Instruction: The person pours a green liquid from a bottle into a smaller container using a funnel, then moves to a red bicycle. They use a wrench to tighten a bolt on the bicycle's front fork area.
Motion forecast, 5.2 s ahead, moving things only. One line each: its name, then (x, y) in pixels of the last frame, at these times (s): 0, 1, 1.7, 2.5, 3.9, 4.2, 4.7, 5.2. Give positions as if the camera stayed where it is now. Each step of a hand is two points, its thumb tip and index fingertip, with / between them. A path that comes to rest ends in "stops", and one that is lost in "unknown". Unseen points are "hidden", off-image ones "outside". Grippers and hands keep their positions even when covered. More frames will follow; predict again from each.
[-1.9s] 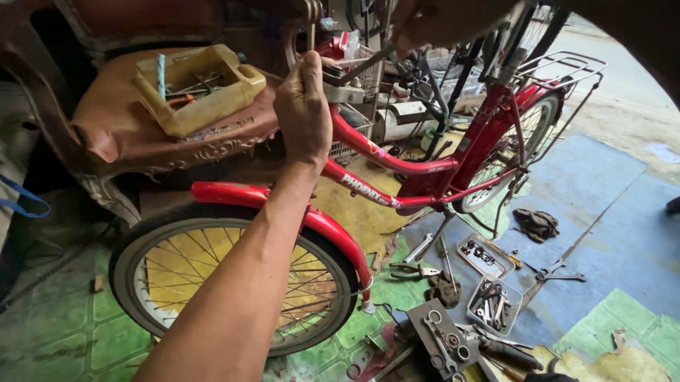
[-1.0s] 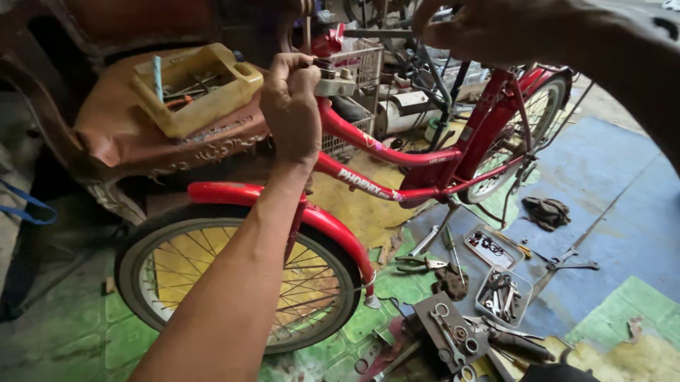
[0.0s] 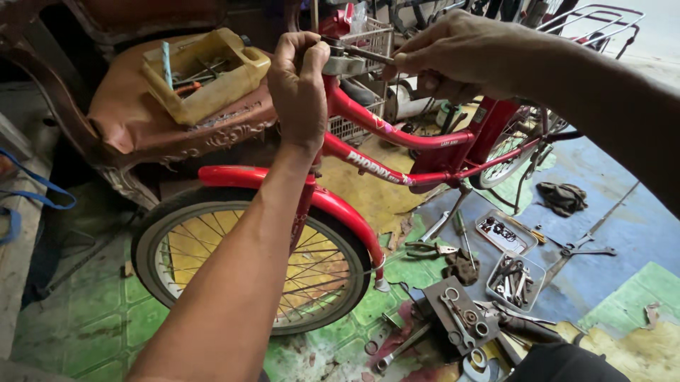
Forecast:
hooked metal rod: (387, 60) (393, 62) (378, 17) (363, 41) (376, 111) (375, 114) (374, 112) (380, 107)
left hand: (320, 42)/(322, 46) (299, 41)/(315, 40) (314, 48)/(320, 46) (314, 54)/(315, 45) (315, 41)/(315, 32) (316, 41)/(314, 35) (317, 37)/(319, 33) (319, 46)/(317, 38)
right hand: (394, 65)/(383, 77) (405, 74)/(396, 76) (393, 8)/(394, 3) (400, 55)/(407, 48) (370, 117)/(377, 93) (365, 119)/(374, 96) (366, 116)/(374, 93) (382, 120)/(381, 102)

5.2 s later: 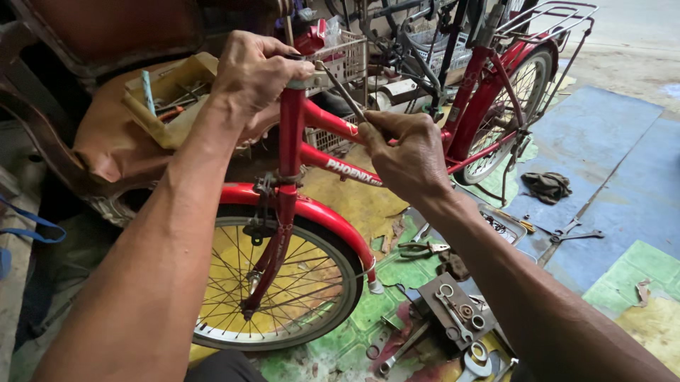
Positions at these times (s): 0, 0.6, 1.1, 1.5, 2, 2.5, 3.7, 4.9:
hooked metal rod: (361, 117) (362, 118) (357, 122) (359, 120) (360, 122) (351, 105) (356, 191) (334, 183)
claw hammer: (504, 340) (504, 340) (504, 340) (504, 340) (504, 340) (504, 340) hidden (519, 370)
left hand: (303, 67)/(301, 60) (313, 69)/(307, 61) (313, 65)/(310, 59) (305, 57)/(303, 49) (298, 61)/(298, 52) (287, 58)/(297, 49) (329, 74)/(331, 106) (314, 99)/(317, 124)
right hand: (364, 128)/(362, 112) (369, 130)/(364, 120) (359, 132)/(356, 122) (363, 132)/(357, 127) (362, 131)/(355, 125) (354, 115)/(354, 100) (337, 133)/(338, 122) (499, 309)/(508, 322)

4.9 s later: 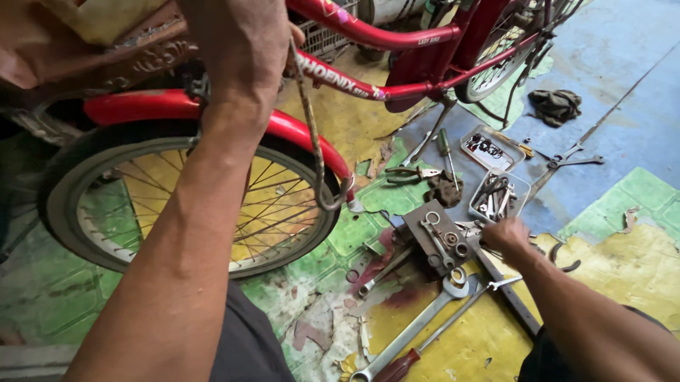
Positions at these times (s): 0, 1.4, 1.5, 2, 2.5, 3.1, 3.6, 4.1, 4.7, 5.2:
hooked metal rod: (305, 101) (314, 86) (321, 89) (351, 126) (339, 155) (319, 151) (318, 171) (314, 174) (309, 171) (319, 187)
claw hammer: (504, 284) (541, 203) (543, 196) (664, 110) (621, 164) (549, 312) (518, 328) (520, 324) (531, 326) (523, 299)
left hand: outside/(274, 11) outside outside outside outside/(318, 33) outside/(297, 36) outside/(289, 50) outside/(291, 47) outside/(274, 48) outside/(277, 52)
right hand: (489, 228)/(497, 240) (530, 208)/(544, 202) (531, 198)/(544, 193) (637, 64)/(628, 52) (562, 184)/(541, 138) (554, 378)/(496, 326) outside/(457, 373) outside/(451, 345) outside/(463, 372) outside/(463, 339)

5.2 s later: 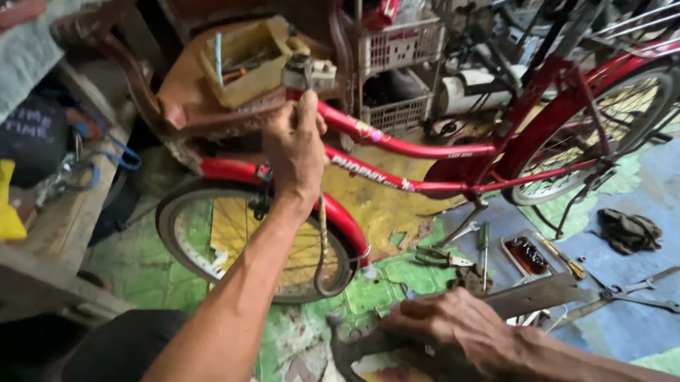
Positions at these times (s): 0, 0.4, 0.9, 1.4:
claw hammer: (446, 324) (461, 338) (427, 323) (435, 311)
right hand: (397, 359)/(387, 326) (396, 370)/(382, 341) (389, 328)/(401, 326) (385, 320)/(400, 321)

